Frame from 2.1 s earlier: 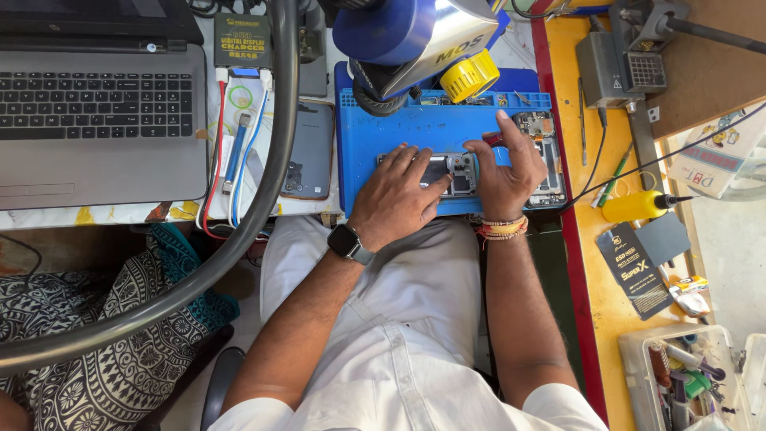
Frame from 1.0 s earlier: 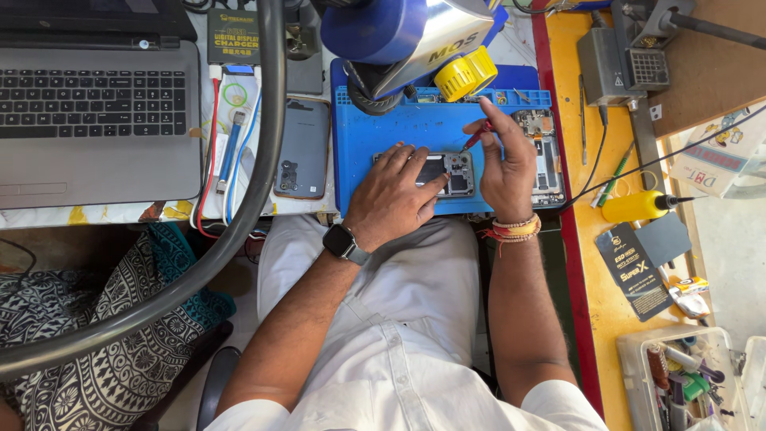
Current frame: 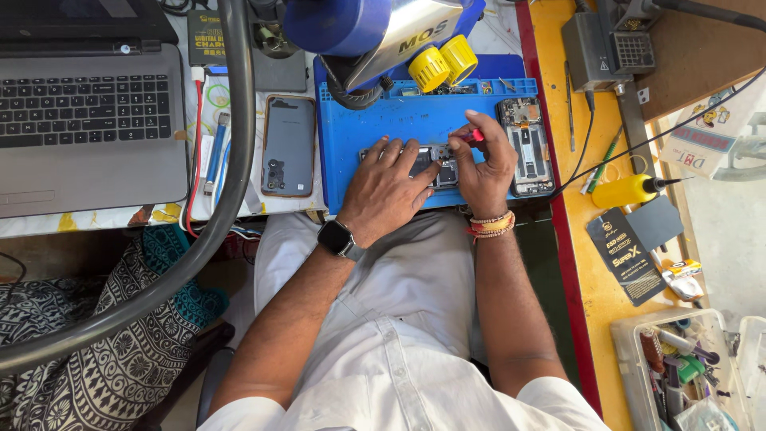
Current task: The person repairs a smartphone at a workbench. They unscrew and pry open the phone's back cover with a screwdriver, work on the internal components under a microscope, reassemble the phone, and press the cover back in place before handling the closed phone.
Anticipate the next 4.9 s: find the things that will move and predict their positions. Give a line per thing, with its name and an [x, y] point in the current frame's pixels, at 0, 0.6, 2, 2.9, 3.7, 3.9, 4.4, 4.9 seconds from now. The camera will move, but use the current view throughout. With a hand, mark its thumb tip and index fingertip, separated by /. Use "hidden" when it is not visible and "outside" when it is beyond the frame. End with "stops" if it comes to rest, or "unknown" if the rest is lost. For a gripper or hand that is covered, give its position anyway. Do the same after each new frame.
small red screwdriver: [472, 136] [448, 125] [468, 127] [462, 159] [462, 149] [475, 142] [444, 154] [446, 149]
left hand: [431, 194]/[437, 165] [423, 150]/[420, 143] [438, 150]/[443, 127] [439, 180]/[430, 149] [444, 175]/[432, 139] [443, 170]/[432, 134] [439, 161]/[430, 129] [434, 152]/[431, 123]
right hand: [451, 137]/[469, 111] [430, 124]/[448, 92] [452, 131]/[461, 113] [467, 161]/[460, 149] [468, 153]/[459, 140] [472, 142]/[472, 128] [451, 141]/[454, 129] [452, 135]/[454, 128]

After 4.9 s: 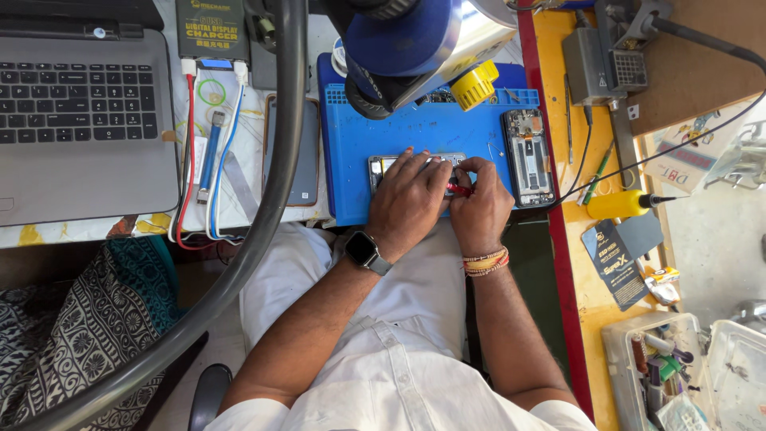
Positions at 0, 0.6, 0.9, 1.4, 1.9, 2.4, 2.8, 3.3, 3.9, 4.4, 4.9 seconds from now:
small red screwdriver: [457, 188] [465, 177] [451, 185] [475, 176] [451, 187] [454, 186] [477, 178] [452, 190] [474, 176] [455, 189] [465, 183]
left hand: [446, 194]/[445, 162] [444, 195]/[443, 154] [441, 181]/[442, 156] [447, 198]/[444, 157] [446, 194]/[442, 157] [447, 193]/[443, 154] [451, 198]/[448, 156] [451, 197]/[449, 160] [454, 205]/[451, 159] stops
right hand: [463, 172]/[467, 166] [464, 164]/[473, 162] [464, 171]/[465, 166] [466, 161]/[477, 160] [465, 170]/[465, 164] [465, 170]/[464, 164] [467, 161]/[477, 153] [461, 170]/[466, 160] [470, 177]/[464, 166] [461, 178]/[462, 161] [470, 175]/[469, 164]

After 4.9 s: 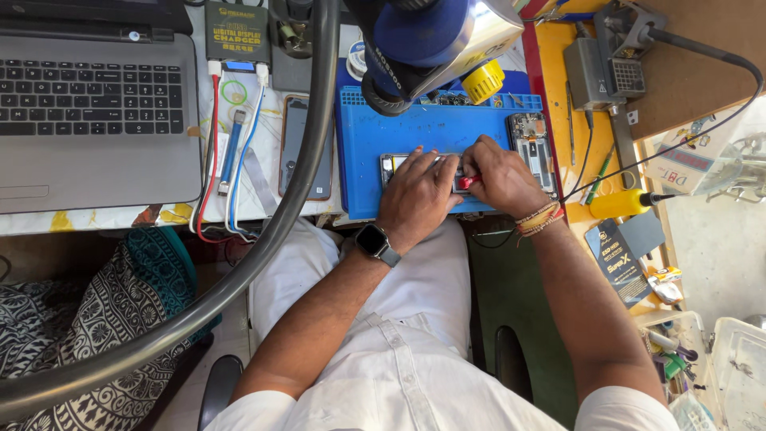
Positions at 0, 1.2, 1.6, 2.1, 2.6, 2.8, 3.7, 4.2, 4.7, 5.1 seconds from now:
small red screwdriver: [468, 182] [467, 191] [488, 178] [464, 195] [477, 188] [501, 185] [454, 190] [511, 210] [498, 229] [482, 232]
left hand: [461, 202]/[455, 155] [463, 203]/[455, 159] [461, 206]/[455, 161] [461, 204]/[456, 162] [461, 209]/[456, 162] [460, 208]/[455, 164] [447, 201]/[444, 159] [447, 199]/[439, 158] stops
right hand: [472, 175]/[472, 164] [468, 181]/[470, 168] [474, 174]/[474, 167] [469, 180]/[468, 167] [472, 178]/[471, 173] [476, 175]/[476, 175] [455, 179]/[459, 171] [484, 206]/[487, 199] [483, 227]/[481, 219] [486, 239]/[486, 228]

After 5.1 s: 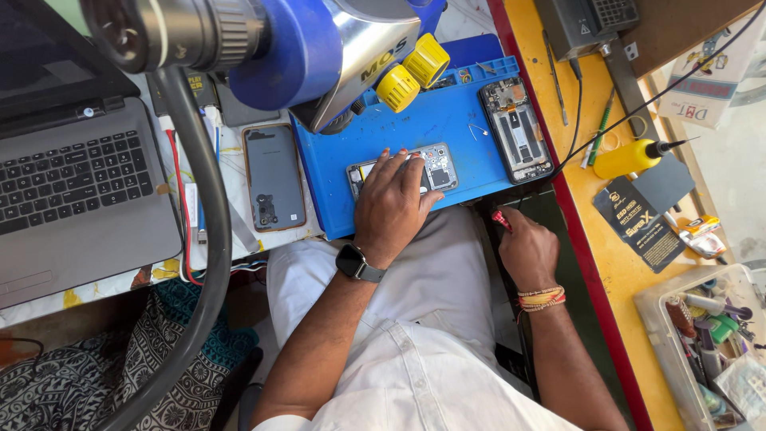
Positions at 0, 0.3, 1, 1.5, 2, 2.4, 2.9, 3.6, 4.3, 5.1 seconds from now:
small red screwdriver: [500, 219] [506, 220] [486, 144] [477, 141] [456, 137] [463, 131] [462, 134] [469, 136] [481, 125] [468, 123]
left hand: [442, 197]/[421, 158] [444, 197]/[427, 162] [451, 194]/[443, 168] [450, 196]/[442, 167] [448, 194]/[441, 166] [447, 193]/[440, 175] stops
right hand: [507, 225]/[504, 213] [510, 221]/[504, 212] [471, 147]/[501, 115] [463, 142]/[490, 112] [460, 134]/[456, 107] [449, 144]/[460, 107] [457, 137]/[453, 105] [466, 145]/[477, 101] [476, 130]/[496, 91] [472, 116]/[468, 82]

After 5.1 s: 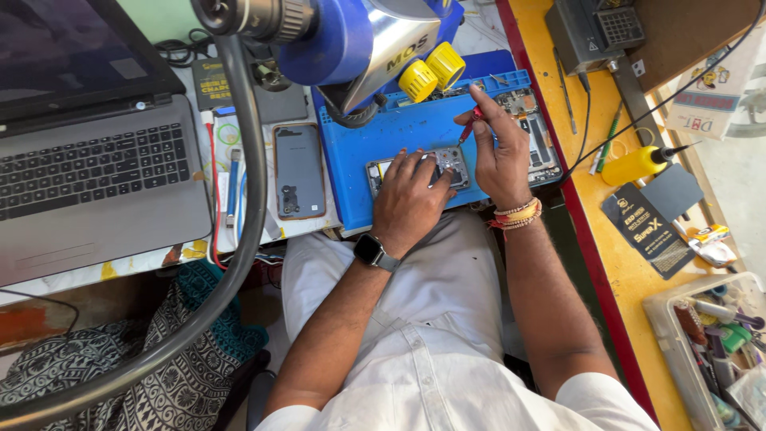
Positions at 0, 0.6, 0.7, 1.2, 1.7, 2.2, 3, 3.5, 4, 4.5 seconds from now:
small red screwdriver: [470, 125] [472, 120] [472, 131] [472, 121] [471, 112] [479, 113] [490, 141] [486, 145] [481, 145] [476, 138]
left hand: [454, 196]/[448, 171] [454, 195]/[448, 173] [455, 195]/[449, 172] [447, 189]/[441, 189] [453, 190]/[444, 175] [454, 190]/[445, 177] [457, 193]/[452, 171] stops
right hand: [475, 120]/[471, 87] [469, 126]/[472, 94] [467, 125]/[468, 99] [455, 130]/[469, 97] [457, 122]/[471, 80] [472, 120]/[488, 76] [482, 144]/[511, 104] [469, 147]/[490, 122] [479, 136]/[481, 116] [464, 145]/[474, 116]

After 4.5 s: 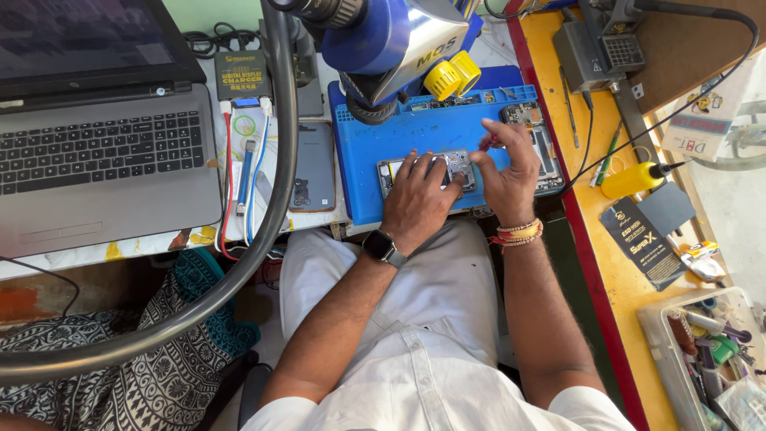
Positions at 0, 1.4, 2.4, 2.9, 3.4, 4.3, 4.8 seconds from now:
small red screwdriver: [486, 144] [497, 153] [485, 152] [490, 152] [491, 148] [499, 167] [494, 172]
right hand: [473, 150]/[486, 122] [492, 159]/[518, 124] [488, 147]/[489, 120] [496, 150]/[498, 118] [486, 157]/[500, 117] [492, 173]/[514, 141] [494, 165]/[503, 145]

